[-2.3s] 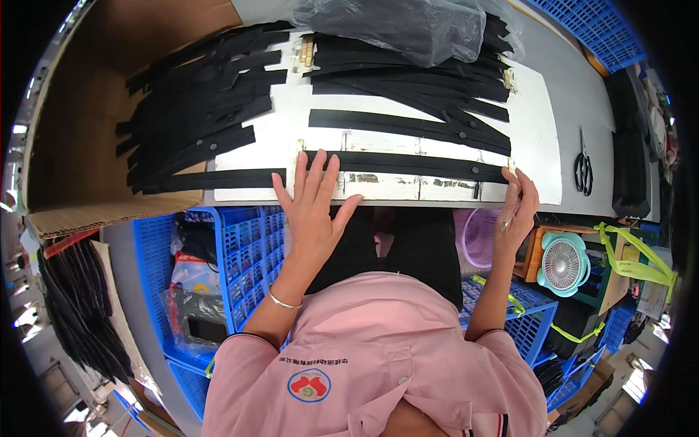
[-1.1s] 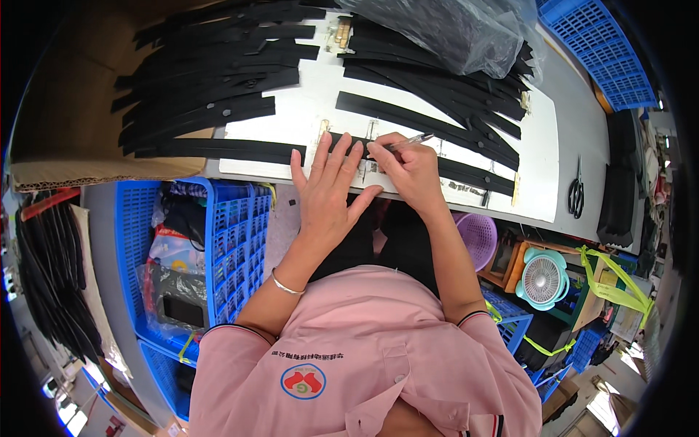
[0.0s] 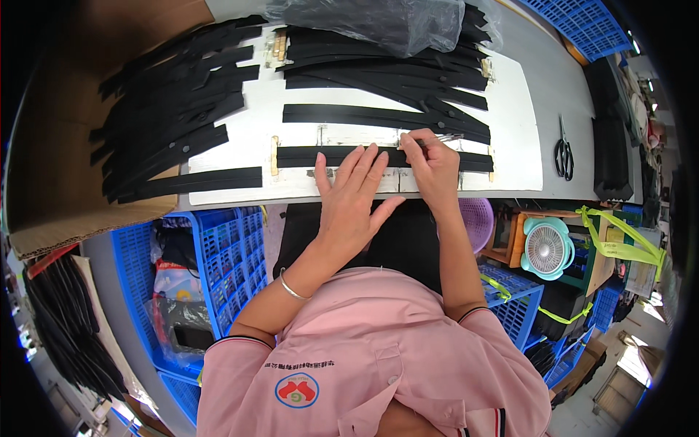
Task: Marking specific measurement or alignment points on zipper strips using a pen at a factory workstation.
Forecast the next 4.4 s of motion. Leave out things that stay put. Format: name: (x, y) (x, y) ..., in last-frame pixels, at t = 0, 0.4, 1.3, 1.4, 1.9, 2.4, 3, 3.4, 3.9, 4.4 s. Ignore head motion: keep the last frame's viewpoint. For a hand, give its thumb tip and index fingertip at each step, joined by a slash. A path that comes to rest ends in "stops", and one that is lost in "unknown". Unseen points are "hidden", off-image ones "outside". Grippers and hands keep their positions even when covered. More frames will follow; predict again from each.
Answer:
clear pen: (435, 139) (428, 144) (489, 150) (491, 150) (483, 149) (481, 154) (501, 164) (505, 162) (501, 160) (472, 185)
black zipper strip: (388, 157) (388, 156) (382, 157) (379, 157) (376, 158) (374, 158) (377, 149) (382, 111) stops
black zipper strip: (188, 182) (188, 182) (188, 182) (188, 182) (188, 182) (188, 182) (188, 182) (188, 182) (187, 192) (339, 150)
left hand: (396, 201)/(384, 155) (392, 198)/(382, 157) (434, 192)/(430, 155) (450, 184)/(452, 152) (446, 168)/(447, 156) (446, 167)/(445, 158) (416, 154)/(438, 131) (375, 140)/(381, 111) (219, 208)/(228, 191) (403, 168)/(408, 146)
right hand: (404, 137)/(404, 139) (401, 148)/(401, 152) (467, 143)/(463, 145) (467, 142)/(463, 144) (461, 143)/(458, 145) (459, 150)/(457, 152) (474, 157)/(469, 162) (478, 153)/(474, 156) (474, 150)/(470, 153) (462, 158)/(467, 144)

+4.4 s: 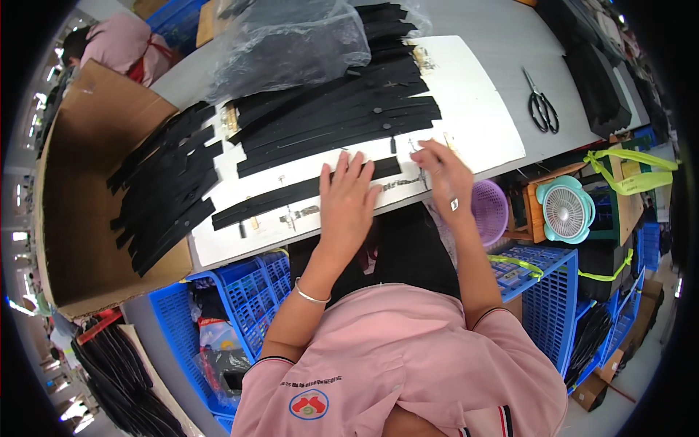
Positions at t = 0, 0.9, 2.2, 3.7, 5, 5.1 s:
clear pen: (439, 180) (461, 176) (444, 150) (378, 159) (385, 146) (362, 151)
black zipper strip: (306, 190) (347, 181) (347, 181) hidden (342, 182) (341, 182)
left hand: (368, 187)/(366, 166) (388, 206)/(378, 169) (390, 206)/(377, 169) unknown
right hand: (420, 158)/(420, 142) (436, 160)/(440, 142) (423, 156)/(424, 159) (357, 172)/(359, 173) (354, 161)/(352, 167) (329, 165)/(328, 169)

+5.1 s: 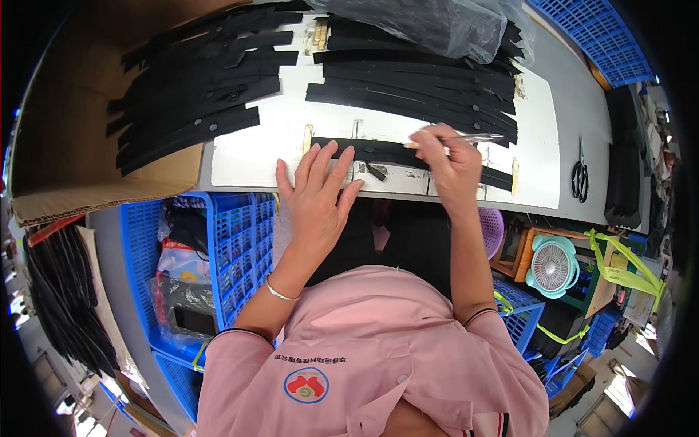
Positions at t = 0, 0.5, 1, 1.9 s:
clear pen: (457, 140) (386, 124) (385, 139) (420, 184)
left hand: (356, 184)/(349, 153) (357, 179)/(351, 153) (348, 176)/(349, 154) (349, 166)/(343, 139)
right hand: (418, 136)/(411, 138) (361, 133)/(363, 132) (358, 150)/(364, 151) (413, 174)/(411, 147)

